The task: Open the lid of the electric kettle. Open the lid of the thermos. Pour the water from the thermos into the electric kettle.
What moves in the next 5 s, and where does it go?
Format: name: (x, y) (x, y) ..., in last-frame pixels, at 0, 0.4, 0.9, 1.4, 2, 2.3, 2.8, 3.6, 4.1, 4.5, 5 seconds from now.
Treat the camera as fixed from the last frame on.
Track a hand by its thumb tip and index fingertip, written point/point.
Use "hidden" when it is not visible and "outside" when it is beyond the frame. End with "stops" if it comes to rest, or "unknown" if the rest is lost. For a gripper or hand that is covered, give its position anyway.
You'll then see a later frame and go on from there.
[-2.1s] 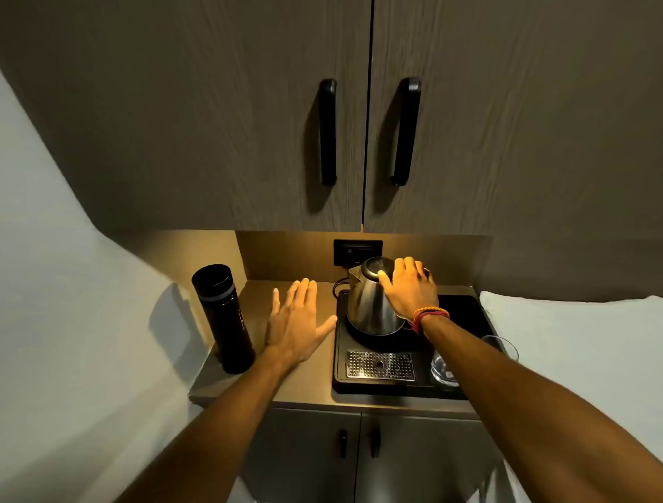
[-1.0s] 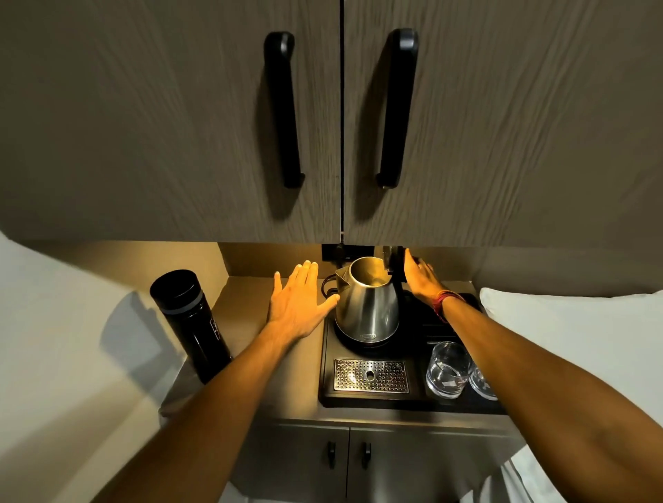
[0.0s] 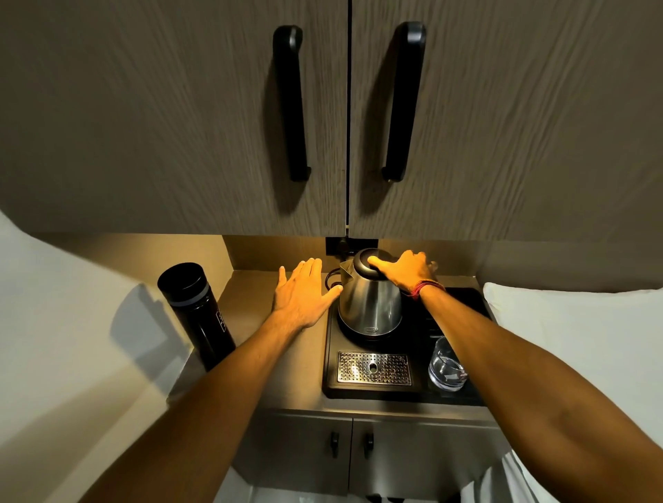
stainless steel electric kettle: (370, 297) (365, 294) (365, 294) (287, 299) (275, 315) stops
round black thermos lid: (183, 283) (183, 283) (183, 283) (183, 283) (193, 277) (188, 276) (235, 284) (272, 372) stops
left hand: (339, 284)/(316, 258) (341, 286)/(320, 264) (311, 267)/(291, 249) (242, 282)/(242, 261) (215, 285)/(198, 258) (203, 290)/(193, 258) (261, 304)/(241, 281) (215, 314)/(177, 315) (226, 322)/(197, 302) (242, 320)/(215, 300) (240, 323)/(215, 294)
right hand: (370, 256)/(401, 266) (413, 263)/(408, 267) (398, 245)/(393, 254) (329, 270)/(327, 275) (291, 261)/(301, 253) (294, 267)/(297, 245) (296, 287)/(294, 260) (297, 285)/(296, 259) (298, 285)/(297, 261) (294, 275)/(310, 273) (289, 268)/(313, 273)

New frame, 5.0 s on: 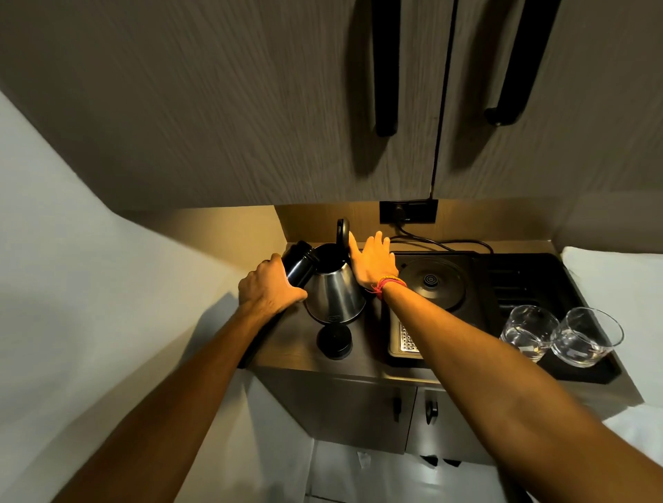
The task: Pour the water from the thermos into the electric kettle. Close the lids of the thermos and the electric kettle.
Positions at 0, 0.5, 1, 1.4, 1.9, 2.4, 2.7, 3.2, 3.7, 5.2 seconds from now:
stainless steel electric kettle: (335, 287) (335, 287) (335, 287) (335, 287) (335, 287) (332, 286) (328, 285) (318, 289) stops
black thermos: (278, 294) (266, 287) (261, 283) (259, 283) (278, 288) (269, 293) (263, 299) stops
round black thermos lid: (335, 340) (335, 340) (335, 340) (335, 340) (335, 340) (335, 340) (335, 340) (335, 340) (335, 340) (250, 254)
left hand: (304, 294)/(278, 267) (298, 293)/(276, 266) (291, 288)/(271, 261) (290, 287)/(273, 259) (305, 287)/(279, 260) (290, 288)/(259, 270) (286, 293)/(252, 277) (286, 296)/(256, 278) (289, 318)/(252, 316) (259, 270)/(252, 239)
right hand: (349, 238)/(371, 243) (350, 237)/(373, 241) (350, 237)/(374, 241) (349, 239)/(371, 243) (349, 240)/(369, 243) (336, 253)/(343, 238) (321, 251)/(343, 241) (307, 263)/(315, 240) (307, 265)/(315, 242) (248, 309)/(263, 274)

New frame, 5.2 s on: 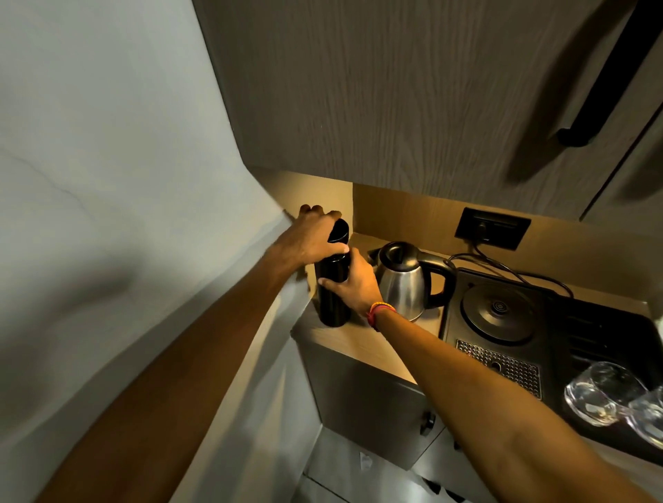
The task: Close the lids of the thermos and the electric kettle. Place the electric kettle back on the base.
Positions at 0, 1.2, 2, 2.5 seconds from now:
stainless steel electric kettle: (402, 282) (402, 286) (494, 273) (532, 293)
black thermos: (334, 280) (329, 263) stops
left hand: (341, 249)/(340, 219) (412, 291)/(396, 246) (516, 278)/(485, 237) (552, 298)/(527, 246)
right hand: (319, 283)/(338, 255) (435, 275)/(432, 262) (544, 260)/(537, 254) (575, 285)/(576, 266)

